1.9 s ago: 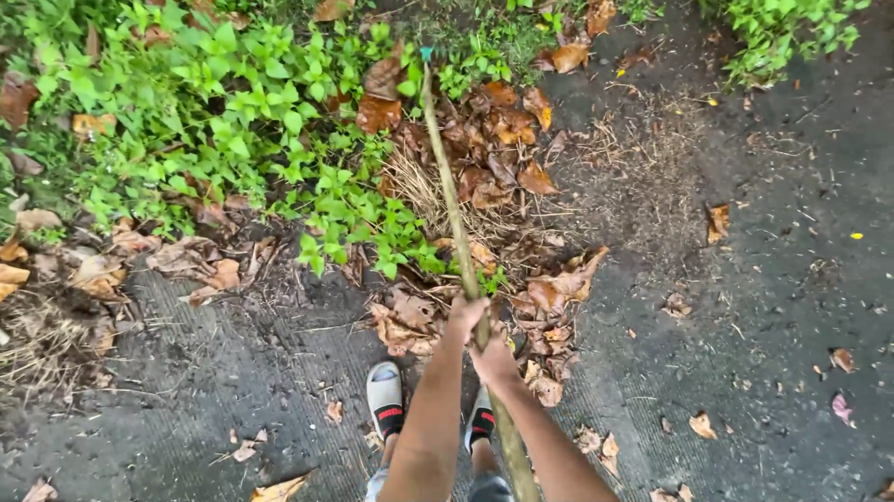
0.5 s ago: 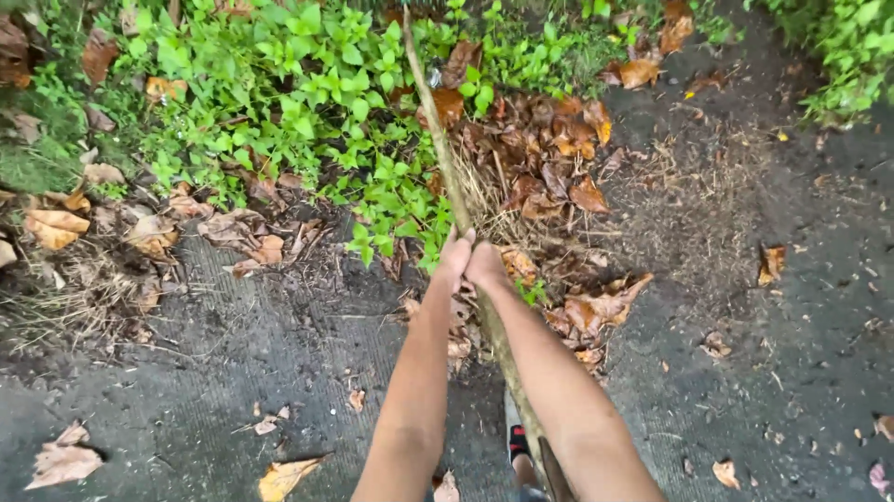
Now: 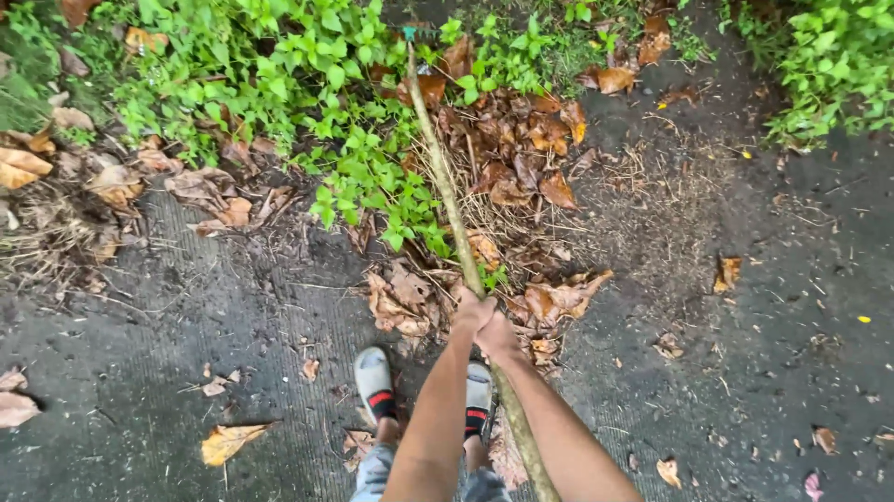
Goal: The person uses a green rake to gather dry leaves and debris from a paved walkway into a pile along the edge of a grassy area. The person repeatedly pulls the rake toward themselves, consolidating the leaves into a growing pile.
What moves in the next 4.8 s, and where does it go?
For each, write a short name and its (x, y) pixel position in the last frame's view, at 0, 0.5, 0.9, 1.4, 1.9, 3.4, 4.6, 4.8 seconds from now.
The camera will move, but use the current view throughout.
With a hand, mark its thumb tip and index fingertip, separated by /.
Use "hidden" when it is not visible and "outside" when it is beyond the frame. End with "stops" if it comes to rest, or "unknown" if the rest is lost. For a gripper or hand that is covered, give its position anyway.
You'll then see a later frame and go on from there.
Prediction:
green rake with wooden handle: (460, 234) (457, 285) (478, 293) (510, 307) (510, 285) (494, 254) (531, 230) (538, 241)
left hand: (500, 300)/(478, 295) (508, 372)/(481, 358) (522, 389)/(506, 381) (570, 401)/(553, 394) (562, 379)/(542, 370) (530, 332)/(528, 330) (556, 295)/(541, 292) (570, 324)/(563, 322)
right hand: (470, 324)/(472, 325) (474, 396)/(472, 401) (508, 414)/(508, 417) (556, 430)/(557, 429) (555, 411)/(554, 401) (540, 446)/(548, 451) (528, 331)/(535, 332) (545, 377)/(550, 378)

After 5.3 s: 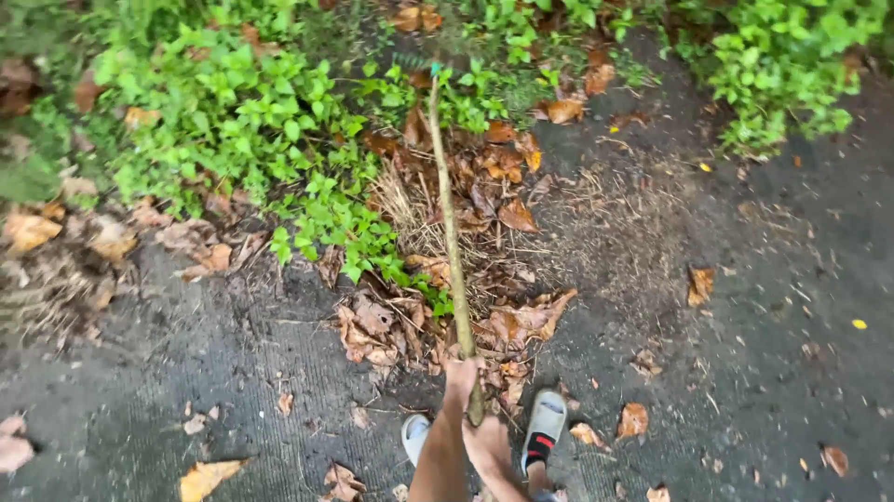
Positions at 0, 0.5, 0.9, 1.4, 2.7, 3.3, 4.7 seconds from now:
green rake with wooden handle: (454, 258) (530, 217) (550, 248) (541, 218) (669, 99) (657, 171) (579, 107)
left hand: (485, 364)/(485, 362) (575, 313)/(565, 310) (577, 314)/(563, 309) (575, 304)/(562, 297) (690, 118)/(667, 136) (659, 226)/(642, 235) (588, 132)/(577, 145)
right hand: (459, 412)/(468, 428) (553, 349)/(551, 347) (556, 335)/(555, 335) (550, 329)/(546, 339) (668, 130)/(667, 133) (665, 201)/(668, 199) (583, 159)/(584, 167)

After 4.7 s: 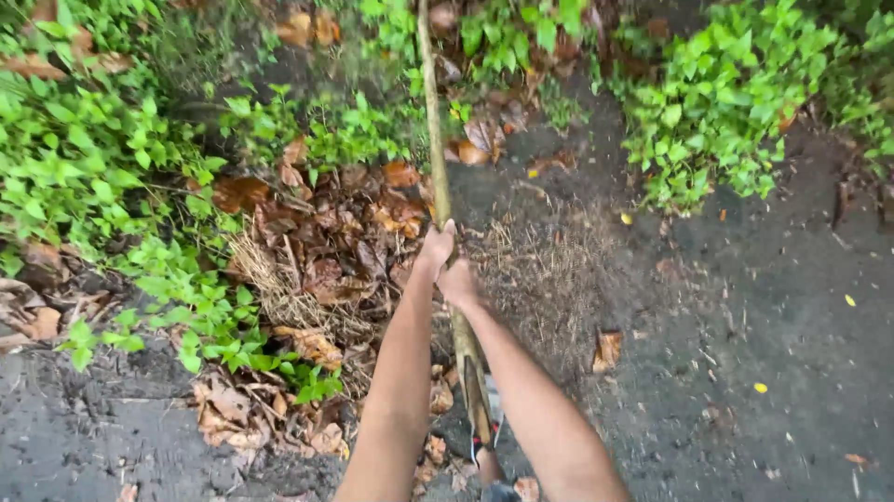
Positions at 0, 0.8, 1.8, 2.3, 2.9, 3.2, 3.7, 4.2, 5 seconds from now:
green rake with wooden handle: (441, 195) (407, 315) (437, 252) (405, 300) (416, 305) (432, 279) (426, 250) (437, 286) (422, 370)
left hand: (454, 222)/(449, 230) (438, 433)/(431, 433) (459, 301)/(447, 297) (415, 379)/(410, 373) (422, 407)/(418, 385) (450, 363)/(440, 342) (440, 331)/(431, 326) (450, 409)/(430, 386) (432, 481)/(424, 445)
right hand: (435, 269)/(444, 270) outside (431, 329)/(427, 344) (374, 438)/(380, 441) (404, 332)/(413, 341) (420, 299)/(424, 309) (417, 299)/(436, 301) (424, 321)/(433, 328) (405, 457)/(413, 460)

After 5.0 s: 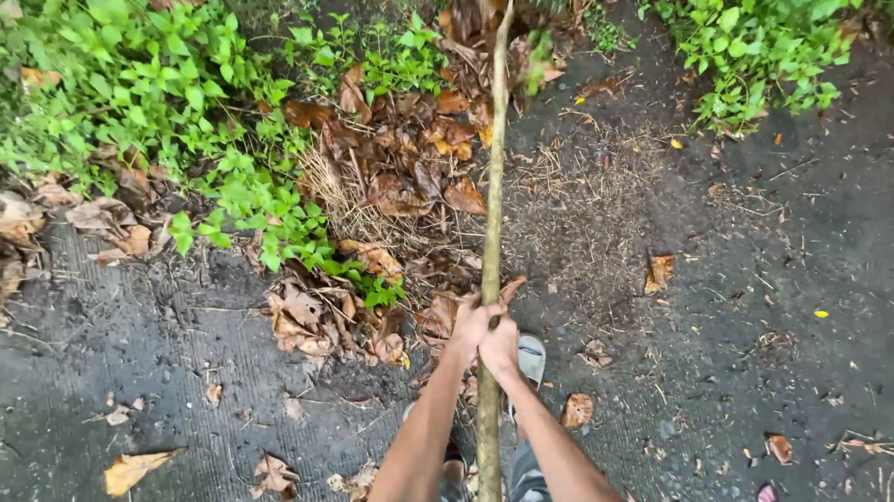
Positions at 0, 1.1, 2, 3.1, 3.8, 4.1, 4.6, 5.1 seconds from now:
green rake with wooden handle: (493, 230) (465, 206) (453, 301) (389, 299) (403, 347) (411, 323) (387, 371) (400, 386)
left hand: (513, 308)/(499, 291) (482, 226)/(463, 213) (478, 388)/(473, 383) (389, 345)/(385, 332) (396, 447)/(395, 429) (415, 374)/(412, 358) (387, 456)/(386, 443) (416, 458)/(408, 447)
right hand: (476, 320)/(481, 327) (463, 238)/(468, 249) (460, 389)/(464, 395) (367, 333)/(370, 342) (368, 451)/(371, 456) (395, 370)/(395, 378) (364, 446)/(366, 452) (378, 462)/(380, 468)

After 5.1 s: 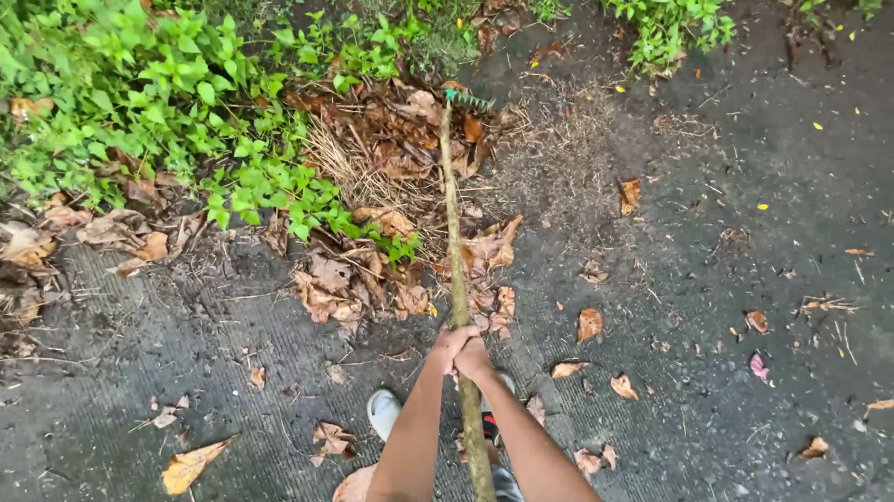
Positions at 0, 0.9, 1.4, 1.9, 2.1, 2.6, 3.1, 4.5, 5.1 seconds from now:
green rake with wooden handle: (457, 272) (453, 240) (351, 215) (158, 246) (80, 282) (21, 378) outside (236, 375) (267, 327)
clump of dry leaves and straw: (17, 290) (17, 290) (17, 290) (17, 290) (17, 290) (17, 290) outside outside (9, 372)
left hand: (481, 332)/(468, 337) (489, 322)/(480, 320) (428, 296)/(418, 293) (304, 288)/(308, 284) (232, 318)/(236, 316) (161, 379)/(174, 378) (116, 374)/(139, 372) (297, 365)/(310, 368) (337, 305)/(347, 312)
right hand: (459, 321)/(459, 333) (465, 326)/(464, 338) (405, 315)/(411, 328) (248, 317)/(272, 322) (176, 347)/(206, 346) (118, 420)/(149, 412) (72, 427)/(100, 419) (316, 392)/(330, 387) (363, 327)/(374, 322)

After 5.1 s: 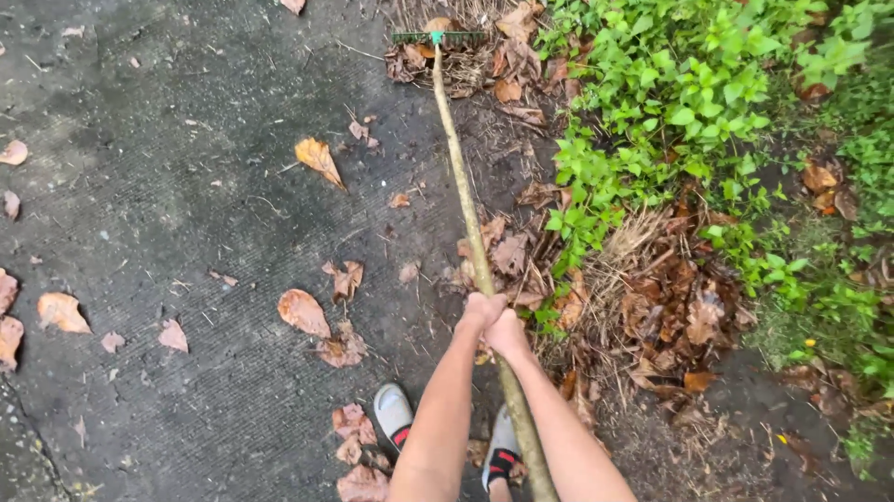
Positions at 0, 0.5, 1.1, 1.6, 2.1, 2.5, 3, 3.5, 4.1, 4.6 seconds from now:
green rake with wooden handle: (472, 230) (525, 319) (532, 226) (550, 264) (555, 354) (546, 383) (545, 360) (569, 378) (565, 397) (454, 385)
clump of dry leaves and straw: (450, 59) (536, 161) (519, 156) (519, 156) (543, 231) (533, 249) (541, 247) (550, 261) (557, 269) (523, 264)
left hand: (508, 297)/(495, 301) (576, 454)/(572, 454) (547, 288)/(534, 287) (570, 323)/(552, 320) (576, 416)/(557, 402) (554, 459)/(545, 442) (570, 385)/(547, 366) (610, 433)/(566, 406) outside/(604, 501) (487, 424)/(468, 407)
right hand: (485, 324)/(489, 331) (569, 473)/(571, 465) (531, 298)/(533, 292) (559, 343)/(555, 342) (573, 458)/(568, 449) outside (570, 450)/(565, 442) (612, 493)/(603, 485) outside (490, 474)/(489, 471)

